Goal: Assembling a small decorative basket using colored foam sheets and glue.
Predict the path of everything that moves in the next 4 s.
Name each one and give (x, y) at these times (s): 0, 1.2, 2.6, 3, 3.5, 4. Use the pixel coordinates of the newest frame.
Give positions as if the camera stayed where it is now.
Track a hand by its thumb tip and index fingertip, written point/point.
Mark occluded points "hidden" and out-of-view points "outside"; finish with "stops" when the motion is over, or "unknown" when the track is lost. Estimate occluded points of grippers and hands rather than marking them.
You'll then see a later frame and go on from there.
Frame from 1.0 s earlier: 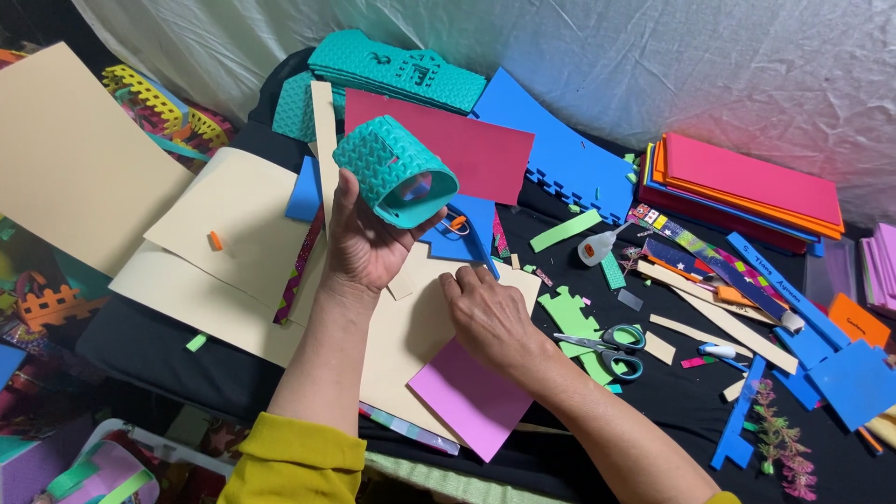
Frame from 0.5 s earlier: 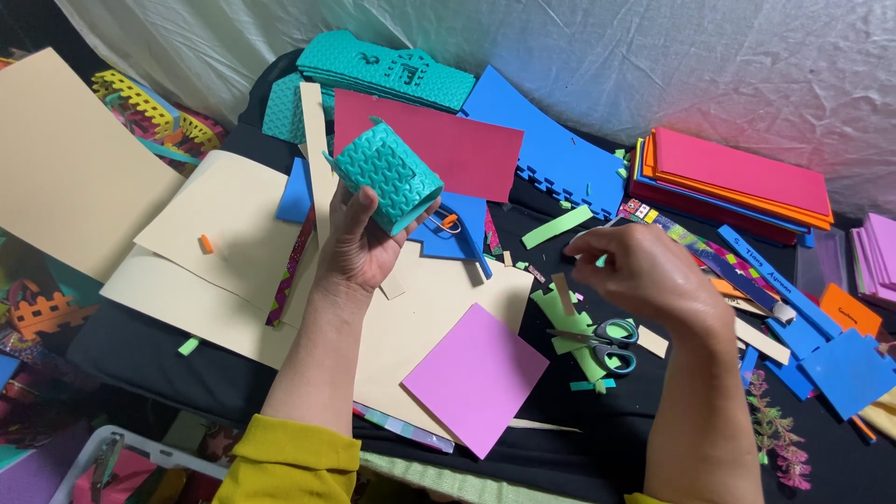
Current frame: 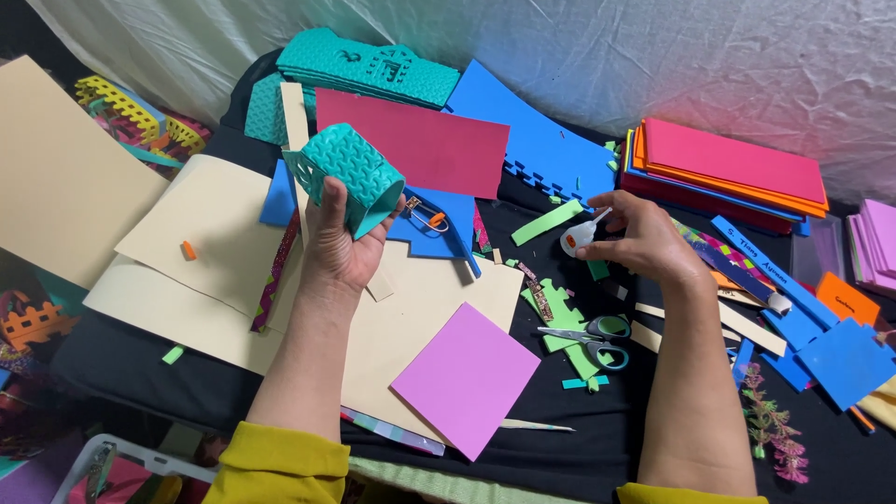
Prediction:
teal foam basket: (346, 179) (367, 177) (428, 202) (428, 202) (431, 204) (441, 209)
white glue bottle: (580, 238) (513, 222) (530, 224) (529, 225) (528, 227) (524, 231)
left hand: (328, 177)/(338, 152) (380, 187)/(360, 152) (416, 190)/(420, 172) (420, 191)/(424, 175) (421, 193)/(428, 174) (430, 195)/(437, 183)
right hand: (580, 257)/(591, 207) (513, 237)/(507, 204) (531, 235)/(532, 206) (530, 236)/(530, 208) (529, 235)/(528, 211) (534, 237)/(530, 216)

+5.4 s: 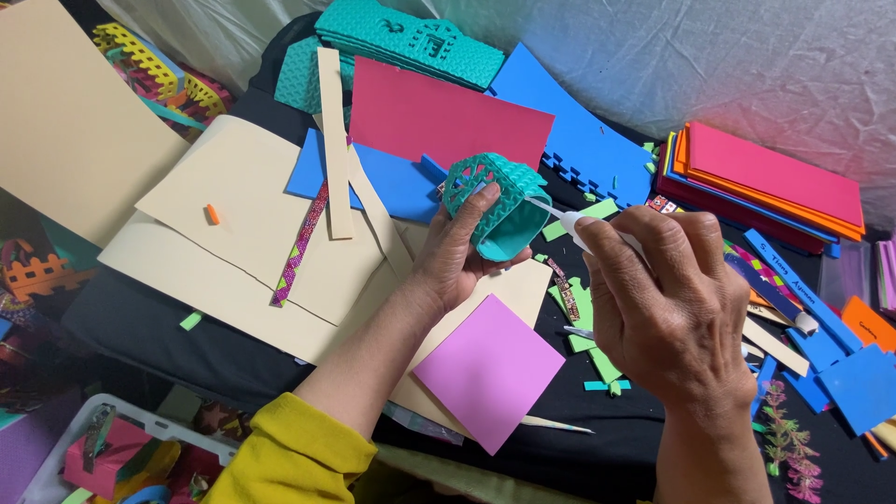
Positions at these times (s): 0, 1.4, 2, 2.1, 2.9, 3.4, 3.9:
teal foam basket: (496, 206) (545, 232) (533, 201) (551, 216) (560, 247) (557, 263) (565, 275)
white glue bottle: (594, 232) (721, 218) (712, 198) (688, 211) (665, 212) (671, 212) (674, 207)
left hand: (492, 189)/(491, 181) (519, 227)/(508, 170) (502, 203)/(487, 155) (523, 218)/(523, 168) (569, 309)/(544, 201) (579, 330)/(554, 222) (569, 343)/(562, 226)
right hand: (598, 237)/(585, 224) (702, 214)/(770, 166) (719, 200)/(757, 188) (689, 216)/(735, 203) (674, 215)/(712, 197) (678, 215)/(714, 200) (681, 203)/(713, 188)

